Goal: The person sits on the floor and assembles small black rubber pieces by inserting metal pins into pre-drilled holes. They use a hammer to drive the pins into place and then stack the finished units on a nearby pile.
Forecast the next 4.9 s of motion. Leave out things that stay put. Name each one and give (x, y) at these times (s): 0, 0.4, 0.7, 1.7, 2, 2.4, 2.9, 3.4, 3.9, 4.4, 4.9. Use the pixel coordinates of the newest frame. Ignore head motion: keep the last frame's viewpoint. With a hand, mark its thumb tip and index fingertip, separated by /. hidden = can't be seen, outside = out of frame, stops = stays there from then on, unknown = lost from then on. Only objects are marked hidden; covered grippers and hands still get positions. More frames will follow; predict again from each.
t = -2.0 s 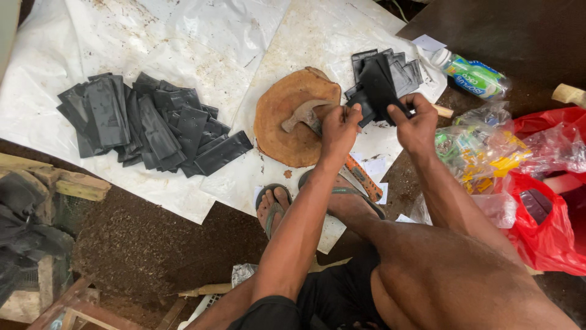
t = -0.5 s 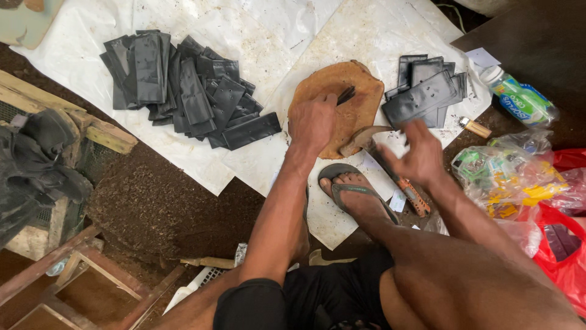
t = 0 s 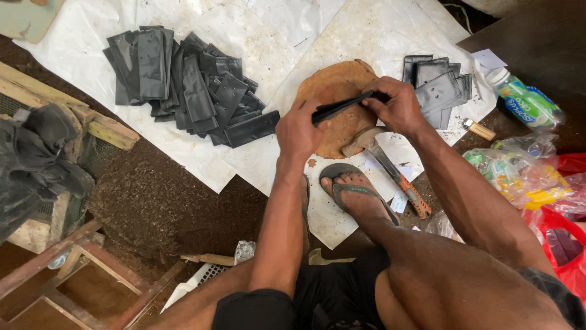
left hand: (328, 123)/(319, 109) (322, 119)/(314, 104) (326, 116)/(319, 104) (319, 119)/(315, 109) (321, 120)/(313, 108) (322, 119)/(318, 108) (324, 116)/(321, 112) (320, 116)/(310, 128) (317, 114)/(312, 118) stops
right hand: (365, 102)/(366, 94) (371, 100)/(370, 91) (373, 102)/(372, 86) (379, 98)/(372, 90) (374, 101)/(375, 84) (375, 99)/(376, 79) (378, 96)/(373, 90) (371, 100)/(374, 100) (369, 98)/(375, 87) (371, 117)/(351, 84) (367, 112)/(362, 92)

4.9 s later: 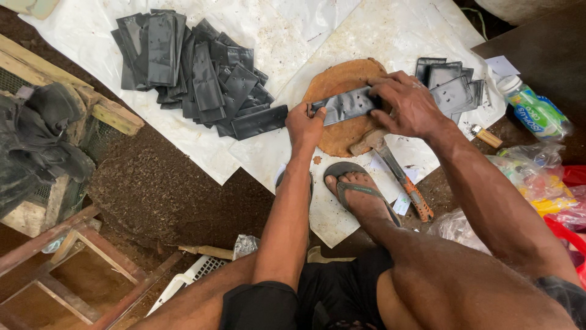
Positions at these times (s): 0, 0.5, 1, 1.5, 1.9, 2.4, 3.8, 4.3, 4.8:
claw hammer with orange and black handle: (395, 167) (395, 167) (395, 167) (395, 167) (395, 167) (395, 167) (451, 126) (419, 133) (425, 137)
metal nail: hidden hidden hidden (353, 89) (354, 90) (356, 90) (370, 89) hidden hidden
left hand: (324, 109)/(316, 115) (324, 108)/(315, 116) (334, 97)/(329, 80) (362, 93)/(363, 85) (362, 94)/(363, 90) (363, 93)/(365, 89) (362, 108)/(374, 91) stops
right hand: (376, 112)/(373, 91) (377, 104)/(373, 95) (377, 105)/(385, 74) (377, 104)/(385, 73) (375, 104)/(384, 75) (376, 104)/(385, 74) (448, 143)/(452, 136) (421, 146)/(437, 147) (424, 148)/(435, 145)

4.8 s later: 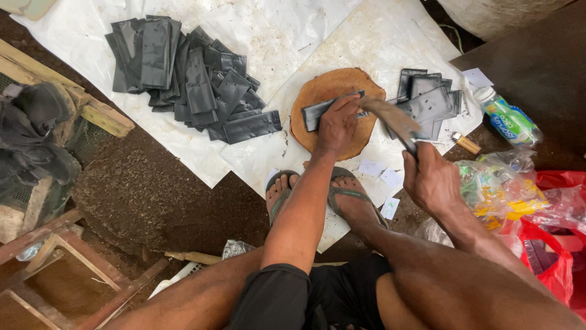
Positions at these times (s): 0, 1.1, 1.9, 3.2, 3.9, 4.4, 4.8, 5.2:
claw hammer with orange and black handle: (409, 144) (420, 132) (400, 159) (366, 154) stops
stack of flat black pieces: (332, 110) (334, 110) (324, 95) (374, 136) (162, 59) (156, 54) stops
metal nail: hidden (355, 99) (300, 81) hidden hidden hidden hidden hidden
left hand: (351, 116)/(360, 99) (356, 108)/(360, 101) (307, 80)/(314, 72) (360, 114)/(366, 112) (153, 52)/(136, 53) (313, 84)/(308, 81) (409, 132)/(402, 113) (411, 137)/(396, 106)
right hand: (408, 154)/(418, 151) (412, 146)/(422, 153) (388, 166)/(393, 175) (386, 121)/(389, 119) (424, 126)/(423, 127) (443, 115)/(468, 97) (421, 114)/(450, 93) (422, 112)/(454, 92)

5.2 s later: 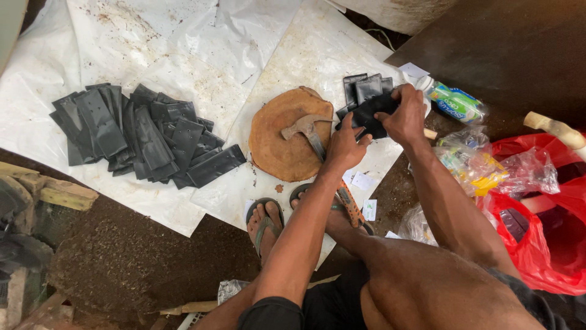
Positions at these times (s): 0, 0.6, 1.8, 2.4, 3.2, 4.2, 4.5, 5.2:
stack of flat black pieces: (372, 114) (369, 118) (276, 118) stops
left hand: (370, 138)/(349, 111) (370, 139)/(346, 111) (270, 131)/(257, 117) (261, 132)/(254, 124) (266, 139)/(251, 128) (275, 135)/(256, 124) (274, 134)/(257, 125) (268, 133)/(256, 124)
right hand: (371, 113)/(394, 88) (372, 120)/(382, 109) (297, 112)/(293, 102) (297, 105)/(296, 98) (299, 104)/(296, 87) (304, 101)/(295, 89) (304, 102)/(295, 89) (302, 102)/(300, 97)

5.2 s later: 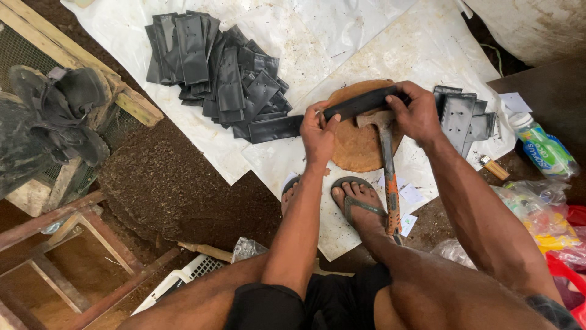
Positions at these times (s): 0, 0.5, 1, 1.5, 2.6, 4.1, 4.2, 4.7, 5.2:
claw hammer with orange and black handle: (389, 167) (389, 167) (389, 167) (389, 167) (389, 167) (427, 122) (412, 121) (412, 123) (421, 141)
stack of flat black pieces: (360, 104) (347, 107) (346, 105) (351, 105) (345, 107) (343, 106) (343, 107) (341, 108) (341, 91)
metal nail: hidden hidden hidden (354, 78) (363, 90) (367, 88) (362, 87) (338, 80) (315, 74)
left hand: (339, 116)/(330, 103) (325, 115)/(314, 110) (323, 115)/(308, 110) (360, 83)/(362, 72) (363, 93)/(366, 88) (363, 95)/(368, 88) (361, 96)/(368, 89) (361, 97)/(368, 88) (329, 70)/(337, 64)
right hand: (387, 97)/(386, 91) (370, 97)/(374, 97) (365, 94)/(379, 88) (363, 95)/(385, 90) (373, 95)/(383, 91) (418, 130)/(430, 128) (412, 133)/(426, 137) (412, 133)/(429, 136) (410, 144)/(411, 152)

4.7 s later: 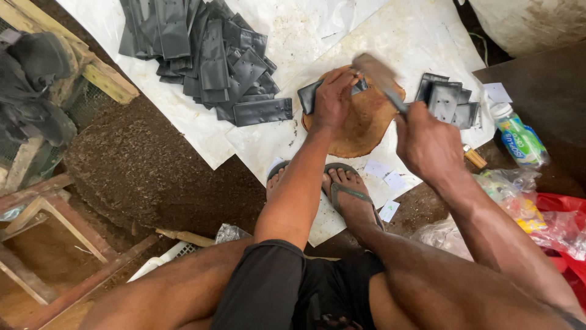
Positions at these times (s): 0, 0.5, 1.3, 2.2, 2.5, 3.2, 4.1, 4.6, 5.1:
claw hammer with orange and black handle: (401, 107) (408, 127) (386, 151) stops
stack of flat black pieces: (330, 91) (331, 73) (366, 127) (370, 122) (297, 71) (182, 25) stops
stack of flat black pieces: (443, 103) (443, 103) (443, 103) (443, 103) (443, 103) (443, 103) (445, 114) (386, 111) (342, 110)
metal nail: (327, 62) (304, 55) (367, 81) hidden hidden hidden hidden hidden hidden
left hand: (350, 81)/(357, 71) (318, 50)/(327, 45) (371, 86)/(376, 91) (359, 117)/(344, 109) (286, 72)/(269, 65) (305, 67)/(308, 80) (378, 116)/(376, 120) (373, 119)/(366, 113) (339, 108)/(329, 105)
right hand: (400, 118)/(417, 121) (397, 129)/(397, 138) (367, 119)/(376, 112) (406, 106)/(400, 105) (408, 119)/(407, 115) (405, 135)/(417, 140) (430, 119)/(438, 125) (374, 129)/(385, 124) (377, 156)/(388, 163)

